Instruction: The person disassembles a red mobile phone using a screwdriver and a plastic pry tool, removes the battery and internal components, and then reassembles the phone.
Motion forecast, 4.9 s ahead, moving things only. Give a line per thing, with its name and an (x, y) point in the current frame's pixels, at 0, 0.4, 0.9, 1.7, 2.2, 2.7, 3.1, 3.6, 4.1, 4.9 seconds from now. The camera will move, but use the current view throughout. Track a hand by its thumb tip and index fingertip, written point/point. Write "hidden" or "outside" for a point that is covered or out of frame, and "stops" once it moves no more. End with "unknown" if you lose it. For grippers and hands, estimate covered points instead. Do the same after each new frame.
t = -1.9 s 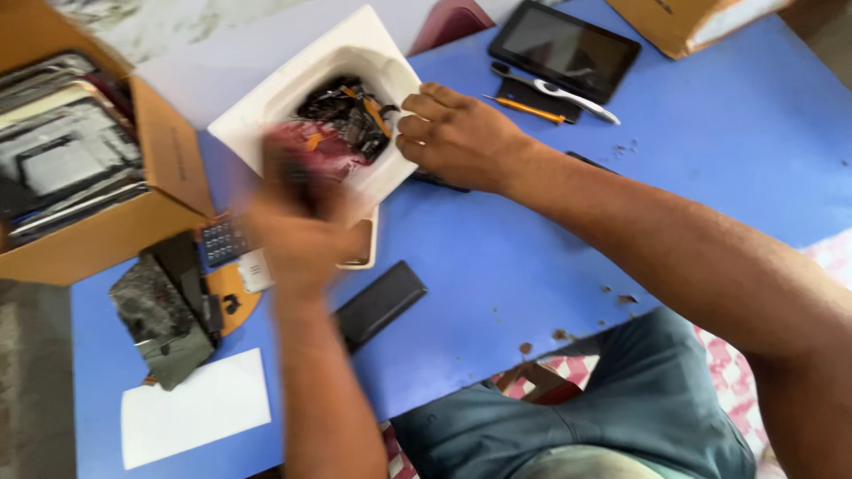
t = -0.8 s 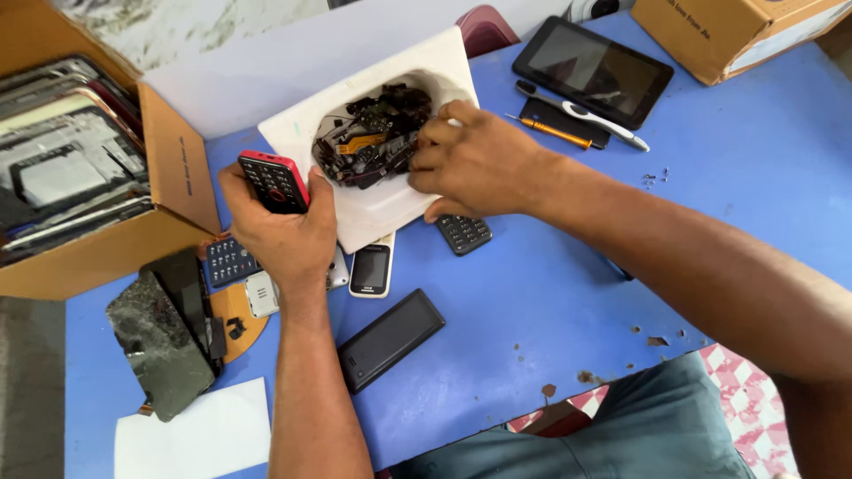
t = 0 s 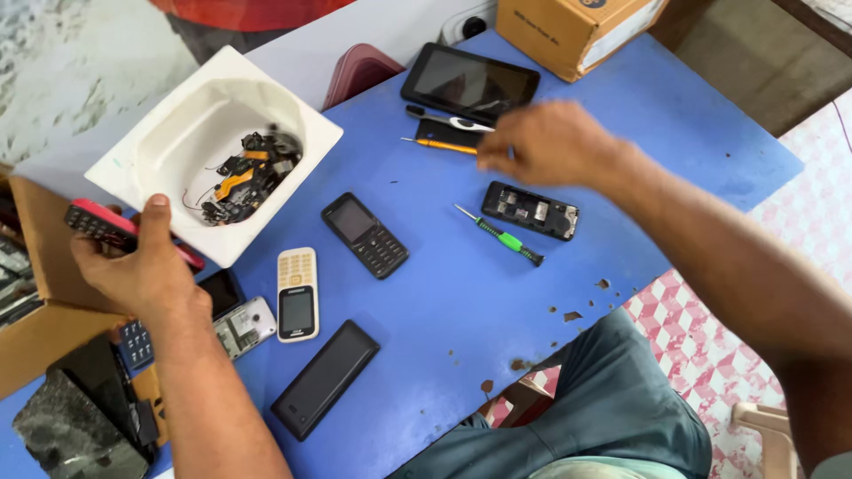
red keypad phone: (120, 230) (308, 260) (380, 249) (466, 292) (470, 297) (480, 303) (468, 310) (467, 308) (468, 309) (473, 319)
white plastic tub of parts: (216, 157) (281, 204) stops
green and black screwdriver: (509, 239) (513, 205) (478, 154) (510, 180) (570, 225) (549, 238) (453, 309) (432, 329) (425, 348) (455, 296)
left hand: (159, 198)/(94, 198) (252, 236)/(302, 207) (409, 259)/(373, 211) (474, 330)/(463, 269) (467, 328)/(477, 273) (447, 368)/(446, 280) (442, 370)/(444, 301) (451, 374)/(437, 309) (448, 365)/(440, 310) (452, 362)/(444, 307)
right hand: (478, 168)/(483, 156) (517, 228)/(503, 199) (457, 181)/(440, 190) (486, 222)/(504, 158) (554, 260)/(607, 218) (540, 269)/(585, 219) (473, 343)/(486, 298) (458, 358)/(466, 328) (471, 354)/(462, 336) (474, 305)/(494, 285)

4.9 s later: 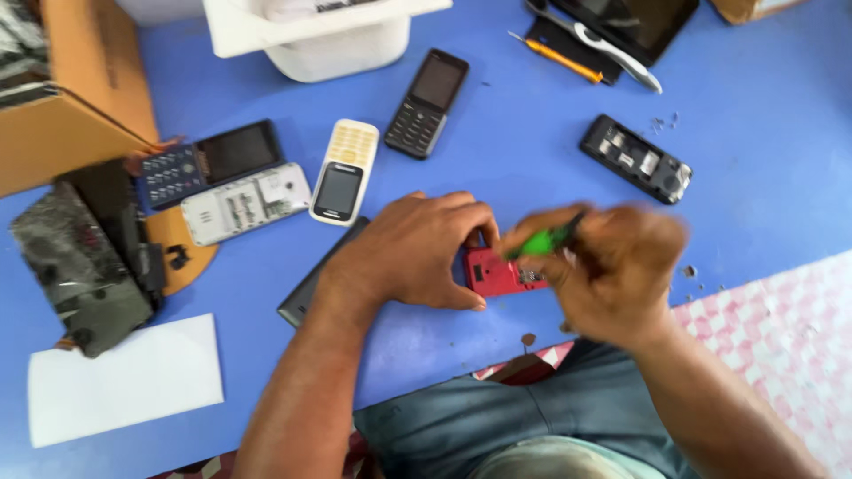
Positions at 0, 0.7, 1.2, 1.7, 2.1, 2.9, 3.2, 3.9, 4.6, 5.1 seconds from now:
red keypad phone: (513, 271) (515, 273) (508, 270) (508, 270) (516, 263) (530, 278) (531, 277) (534, 283) stops
green and black screwdriver: (539, 243) (497, 226) (488, 227) (503, 234) (495, 232) (672, 223) (641, 233) (616, 218) (619, 231) (614, 234)
black phone back cover: (317, 277) (317, 277) (341, 278) (279, 282) stops
left hand: (474, 310)/(484, 248) (478, 315)/(482, 216) (377, 287)/(362, 207) (453, 291)/(434, 215) (503, 299)/(491, 234) (488, 317)/(497, 257) (493, 316)/(501, 256) (501, 320)/(497, 261) stops
right hand: (526, 257)/(567, 241) (495, 248)/(528, 204) (473, 238)/(505, 206) (486, 256)/(520, 218) (490, 247)/(513, 213) (675, 231)/(761, 198) (637, 244)/(695, 211) (600, 243)/(646, 192) (585, 264)/(655, 200) (590, 257)/(639, 210)

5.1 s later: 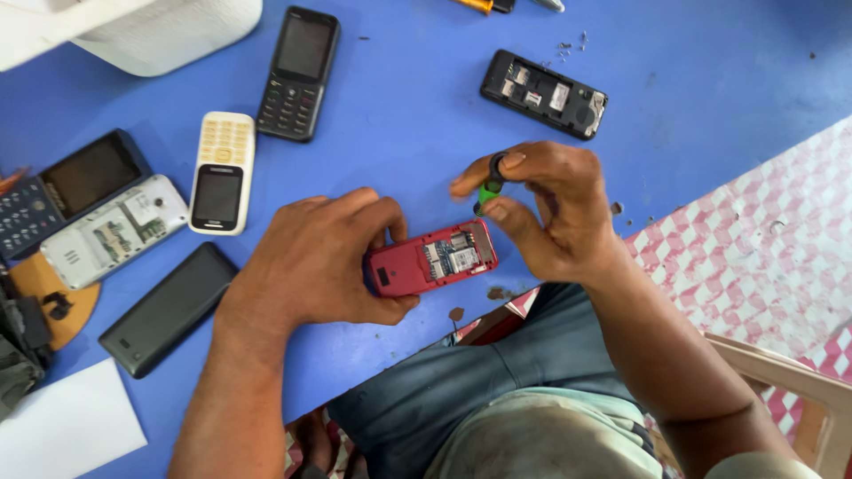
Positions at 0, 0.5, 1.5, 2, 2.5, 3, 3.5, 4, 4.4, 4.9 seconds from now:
red keypad phone: (433, 259) (426, 247) (428, 243) (431, 241) (426, 241) (403, 218) (407, 224) (414, 229) (421, 222) (416, 217)
green and black screwdriver: (489, 194) (556, 188) (511, 242) (520, 234) (522, 216) (490, 217) (511, 195) (512, 209) (510, 192) (511, 205)
left hand: (404, 303)/(390, 245) (404, 299)/(388, 229) (407, 297)/(399, 221) (412, 290)/(398, 224) (407, 294)/(398, 232) (395, 277)/(374, 216) (395, 276)/(376, 223) (410, 278)/(383, 231) (410, 267)/(378, 226) (403, 266)/(373, 222)
right hand: (474, 220)/(503, 166) (531, 198)/(611, 150) (498, 253)/(526, 243) (527, 223)/(547, 213) (495, 247)/(552, 178) (489, 230)/(514, 187) (480, 214)/(539, 158) (482, 237)/(536, 176) (493, 213)/(562, 151) (492, 221)/(550, 169)

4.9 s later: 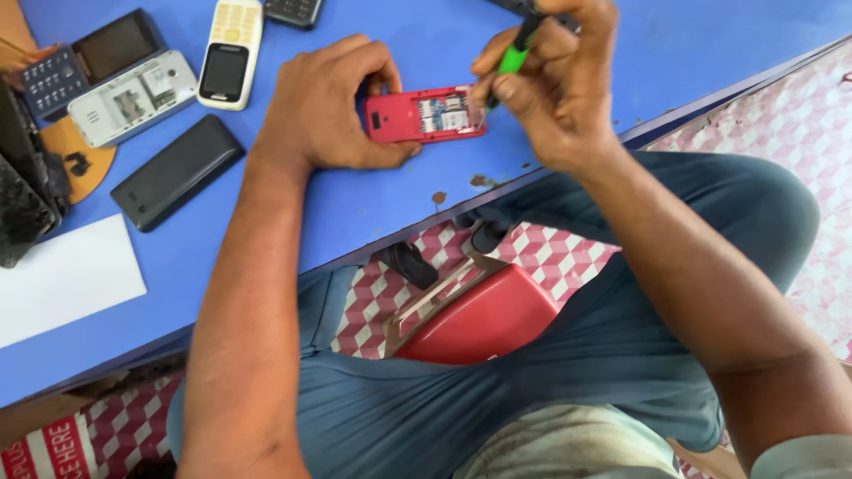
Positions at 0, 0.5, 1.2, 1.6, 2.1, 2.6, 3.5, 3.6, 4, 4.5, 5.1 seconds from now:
red keypad phone: (426, 114) (421, 108) (421, 108) (421, 108) (421, 108) (408, 102) (407, 100) (411, 99) (407, 107) (408, 113) (387, 118)
green and black screwdriver: (513, 60) (512, 52) (504, 60) (485, 43) (506, 44) (442, 37) outside outside outside outside hidden
left hand: (409, 145)/(382, 94) (480, 234)/(470, 222) (442, 237)/(431, 238) (403, 276)/(356, 224) (441, 301)/(408, 259) (398, 109)/(388, 31) (378, 77)/outside (380, 81)/outside (378, 88)/outside (375, 100)/outside (446, 78)/outside
right hand: (494, 87)/(551, 7) (482, 82)/(545, 4) (471, 78)/(530, 1) (471, 69)/(510, 7) (480, 80)/outside (451, 74)/(433, 17) (471, 32)/outside (462, 30)/outside (461, 13)/outside (420, 8)/outside outside

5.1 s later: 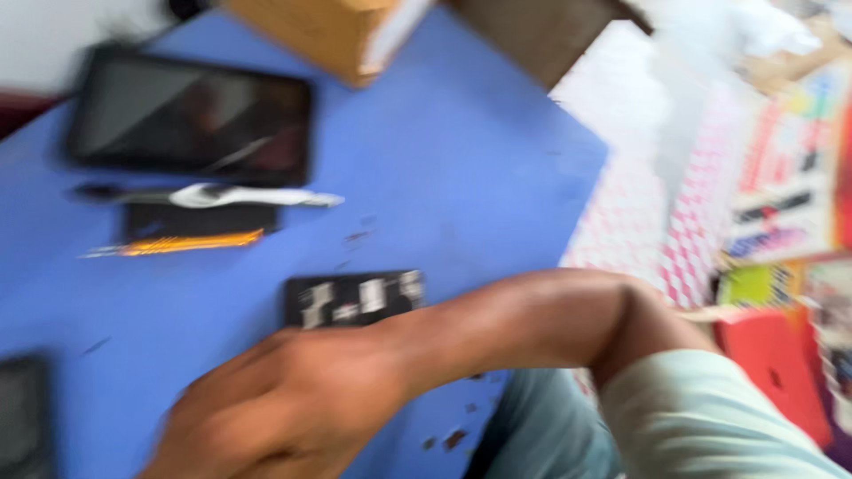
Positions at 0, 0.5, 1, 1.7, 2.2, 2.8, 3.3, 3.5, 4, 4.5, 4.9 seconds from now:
green and black screwdriver: hidden hidden (269, 431) (270, 429) (254, 441) (303, 466) outside outside (212, 358) outside outside
left hand: (321, 457)/(249, 386) outside/(197, 465) outside outside/(140, 478) outside outside outside outside outside outside outside
right hand: outside outside (251, 477)/(216, 442) outside/(200, 456) outside/(180, 476) outside outside outside (187, 415)/(127, 364) outside outside

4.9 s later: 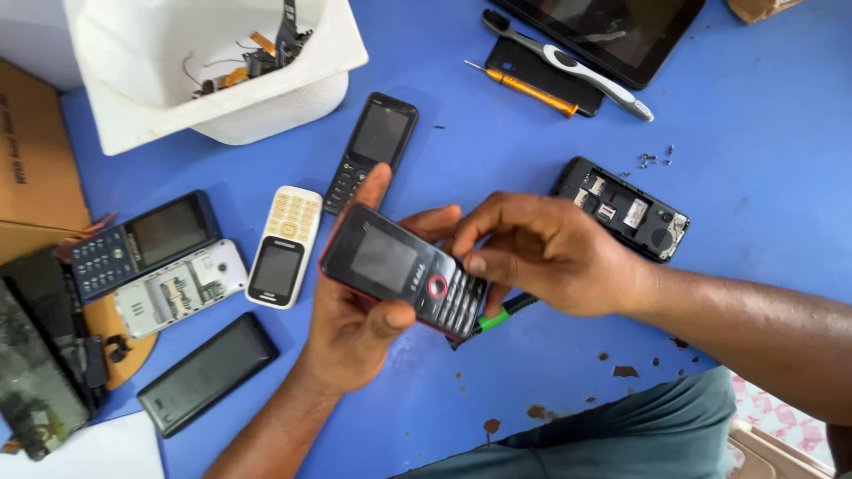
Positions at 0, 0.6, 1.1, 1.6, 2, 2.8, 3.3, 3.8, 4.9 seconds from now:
red keypad phone: (405, 273) (402, 227) (419, 236) (421, 224) (422, 200) (415, 200) (413, 203) (407, 211) (453, 315)
left hand: (404, 305)/(386, 174) (426, 239)/(380, 188) (464, 250)/(401, 192) (431, 237)/(419, 193) (440, 250)/(402, 152) (435, 218)/(377, 151) (426, 216)/(350, 127) (418, 236)/(362, 144) (481, 247)/(447, 193)
right hand: (472, 261)/(450, 249) (491, 261)/(468, 233) (480, 244)/(470, 225) (468, 265)/(468, 193) (485, 245)/(473, 211) (479, 240)/(470, 202) (491, 246)/(466, 208) (478, 268)/(460, 233) (194, 327)/(166, 305)

